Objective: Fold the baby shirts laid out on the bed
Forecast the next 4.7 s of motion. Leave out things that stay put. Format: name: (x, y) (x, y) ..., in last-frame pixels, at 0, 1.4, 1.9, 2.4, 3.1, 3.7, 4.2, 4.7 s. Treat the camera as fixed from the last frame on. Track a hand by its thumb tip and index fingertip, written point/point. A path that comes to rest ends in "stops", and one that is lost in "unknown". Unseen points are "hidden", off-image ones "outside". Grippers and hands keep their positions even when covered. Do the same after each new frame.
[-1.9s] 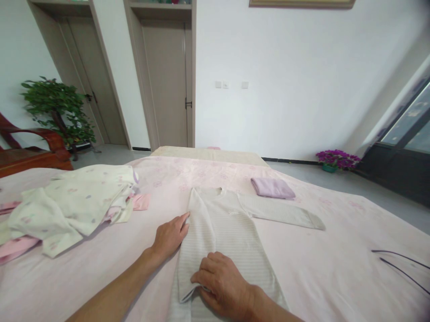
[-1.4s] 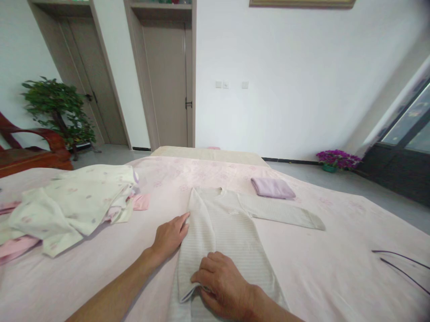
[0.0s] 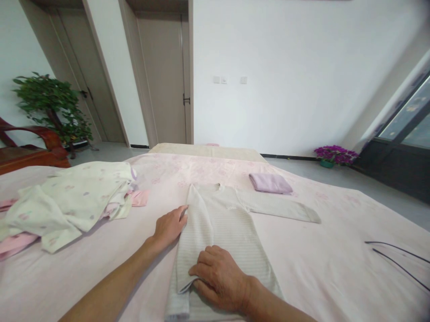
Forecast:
pale grey striped baby shirt: (222, 238) (222, 239) (222, 237) (223, 247) (223, 249) (220, 253) (218, 254) (211, 253)
left hand: (185, 215)/(187, 207) (199, 200)/(196, 189) (201, 210)/(195, 198) (208, 244)/(208, 224) (208, 243)/(208, 222) (192, 219)/(194, 210) (193, 226)/(196, 213) (178, 207)/(179, 198)
right hand: (194, 285)/(192, 280) (184, 318)/(176, 285) (200, 278)/(195, 272) (277, 207)/(277, 198) unknown

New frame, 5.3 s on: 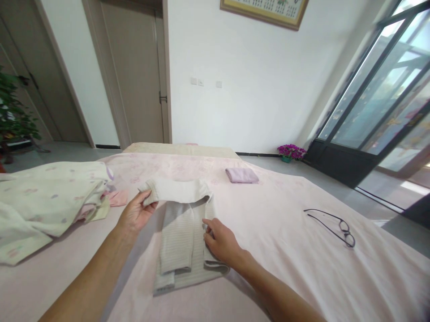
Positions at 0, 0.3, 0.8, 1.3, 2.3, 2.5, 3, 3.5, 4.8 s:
pale grey striped baby shirt: (189, 233) (188, 233) (190, 233) (194, 235) (193, 223) (193, 224) (192, 225) (193, 229) (190, 233)
left hand: (152, 190)/(149, 183) (144, 187)/(140, 179) (140, 185)/(135, 176) (192, 214)/(197, 205) (214, 260)/(220, 260) (216, 269)/(221, 261) (210, 245)/(211, 249) (190, 223)/(192, 228) (150, 205)/(152, 205)
right hand: (208, 235)/(203, 222) (209, 226)/(203, 220) (202, 211)/(202, 199) (207, 195)/(203, 193) (206, 183)/(203, 180) (206, 184)/(204, 180) (220, 203)/(216, 197) (215, 273)/(211, 260) (214, 248)/(211, 253)

